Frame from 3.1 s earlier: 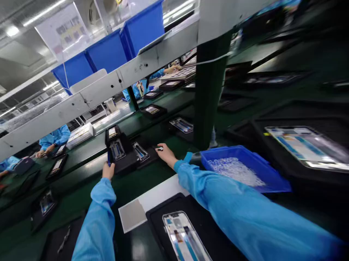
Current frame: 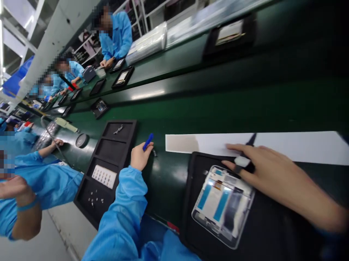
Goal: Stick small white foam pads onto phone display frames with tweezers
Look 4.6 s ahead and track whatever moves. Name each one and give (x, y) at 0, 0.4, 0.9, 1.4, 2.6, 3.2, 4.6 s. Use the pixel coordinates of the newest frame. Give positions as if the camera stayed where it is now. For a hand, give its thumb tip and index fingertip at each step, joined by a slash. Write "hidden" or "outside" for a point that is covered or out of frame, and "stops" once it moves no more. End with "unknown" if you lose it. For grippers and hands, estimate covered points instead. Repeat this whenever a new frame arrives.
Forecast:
blue pen-shaped tool: (148, 142) (140, 143) (165, 156) (177, 163) (186, 172) (194, 159) (200, 164)
black tweezers with white wrap: (244, 156) (231, 159) (235, 175) (272, 188) (302, 187) (313, 194) (277, 179)
left hand: (152, 146)/(153, 144) (153, 147)/(152, 145) (193, 168)/(180, 161) (192, 161)/(196, 170) (212, 171)/(209, 171) (226, 164)/(210, 164) (221, 170)/(215, 165)
right hand: (223, 162)/(223, 150) (210, 160)/(207, 152) (204, 170)/(206, 163) (232, 178)/(237, 169) (254, 178)/(260, 168) (263, 181)/(271, 171) (260, 174)/(248, 167)

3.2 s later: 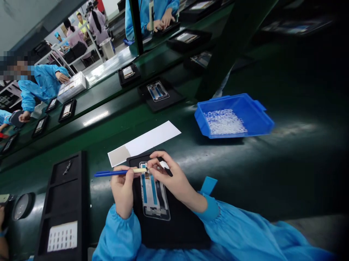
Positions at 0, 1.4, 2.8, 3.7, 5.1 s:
blue pen-shaped tool: (119, 173) (128, 172) (142, 171) (155, 188) (129, 167)
black tweezers with white wrap: (164, 165) (162, 160) (156, 161) (158, 164) (131, 144)
left hand: (132, 167)/(130, 170) (139, 169)/(136, 168) (147, 169)/(145, 167) (143, 183)/(148, 173) (124, 165)/(127, 159)
right hand: (149, 168)/(151, 160) (156, 161)/(150, 159) (159, 166)/(150, 162) (154, 166)/(150, 166) (125, 146)/(129, 148)

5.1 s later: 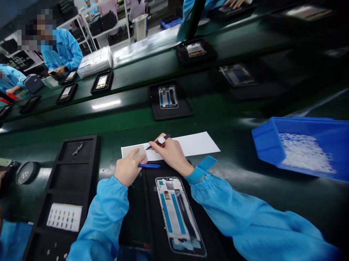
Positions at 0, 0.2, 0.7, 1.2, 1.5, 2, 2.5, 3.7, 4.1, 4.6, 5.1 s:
blue pen-shaped tool: (147, 166) (148, 166) (136, 164) (159, 172) (167, 169) (170, 169) (174, 172) (172, 171) (175, 178) (180, 183) (147, 248)
black tweezers with white wrap: (159, 142) (159, 143) (200, 166) (202, 172) (200, 172) (199, 170) (201, 171) (206, 176) (234, 168) (249, 169) (225, 186)
left hand: (142, 162)/(146, 156) (142, 162)/(145, 156) (143, 161)/(146, 157) (162, 175)/(163, 175) (169, 171)/(166, 176) (169, 173)/(165, 177) (169, 176)/(165, 175) (169, 175)/(166, 175) (167, 178)/(167, 176) (164, 179)/(164, 172) (155, 241)/(140, 206)
right hand: (150, 142)/(155, 145) (150, 143)/(155, 146) (183, 159)/(191, 166) (182, 170)/(189, 176) (183, 170)/(188, 177) (183, 169)/(188, 176) (184, 169)/(192, 177) (186, 174)/(193, 182) (214, 161)/(218, 170) (234, 157)/(235, 165) (204, 175)/(204, 180)

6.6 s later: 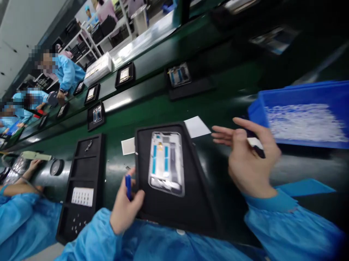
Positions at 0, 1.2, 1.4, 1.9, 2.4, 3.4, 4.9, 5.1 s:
blue pen-shaped tool: (129, 186) (123, 177) (137, 187) (112, 196) (123, 193) (125, 173) (134, 164) (134, 164)
black tweezers with white wrap: (252, 141) (164, 167) (161, 169) (167, 164) (165, 166) (173, 170) (324, 123) (302, 128)
black tray with phone frame: (166, 165) (177, 190) stops
left hand: (142, 187)/(133, 168) (134, 171)/(136, 171) (141, 172)/(142, 171) (117, 192)/(138, 184) (132, 184)/(143, 184) (138, 171)/(135, 172) (140, 164)/(133, 160) (145, 164)/(134, 159)
right hand: (233, 130)/(230, 119) (151, 168)/(149, 159) (145, 170)/(145, 161) (150, 167)/(153, 162) (148, 169)/(150, 163) (154, 170)/(156, 160) (277, 124)/(282, 113) (260, 134)/(258, 121)

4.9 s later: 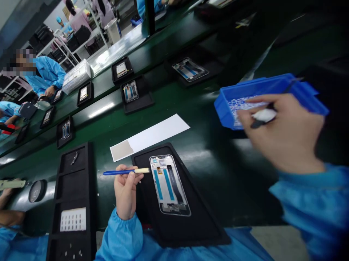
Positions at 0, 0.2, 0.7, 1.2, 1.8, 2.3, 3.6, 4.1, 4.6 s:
blue pen-shaped tool: (125, 172) (126, 172) (135, 170) (140, 168) (145, 170) (150, 176) (134, 165) (158, 187) (164, 184)
black tweezers with white wrap: (270, 111) (257, 117) (166, 159) stops
left hand: (132, 171)/(125, 167) (137, 169)/(125, 167) (144, 169)/(139, 166) (149, 169)/(148, 165) (155, 168)/(154, 166) (156, 171)/(158, 170) (144, 164)/(135, 164) (147, 175)/(155, 169) (148, 175)/(157, 168)
right hand: (239, 116)/(240, 106) (229, 125)/(225, 115) (167, 160)/(157, 157) (168, 161)/(158, 158) (168, 160)/(158, 158) (170, 162)/(158, 159) (168, 162)/(158, 159) (167, 161)/(158, 158) (172, 163)/(158, 158)

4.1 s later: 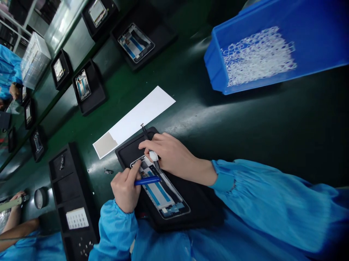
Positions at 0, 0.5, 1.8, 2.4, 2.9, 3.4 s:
blue pen-shaped tool: (145, 181) (152, 176) (132, 154) (140, 151) (146, 149) (146, 148)
black tweezers with white wrap: (152, 150) (152, 150) (160, 149) (158, 146) (158, 148) (158, 152)
left hand: (132, 170)/(139, 162) (134, 170)/(143, 159) (133, 158)/(137, 155) (139, 157)/(141, 159) stops
right hand: (150, 151)/(140, 151) (156, 151)/(141, 150) (142, 156)/(151, 156) (142, 153)/(151, 154) (143, 154)/(152, 156) (142, 157)/(151, 158)

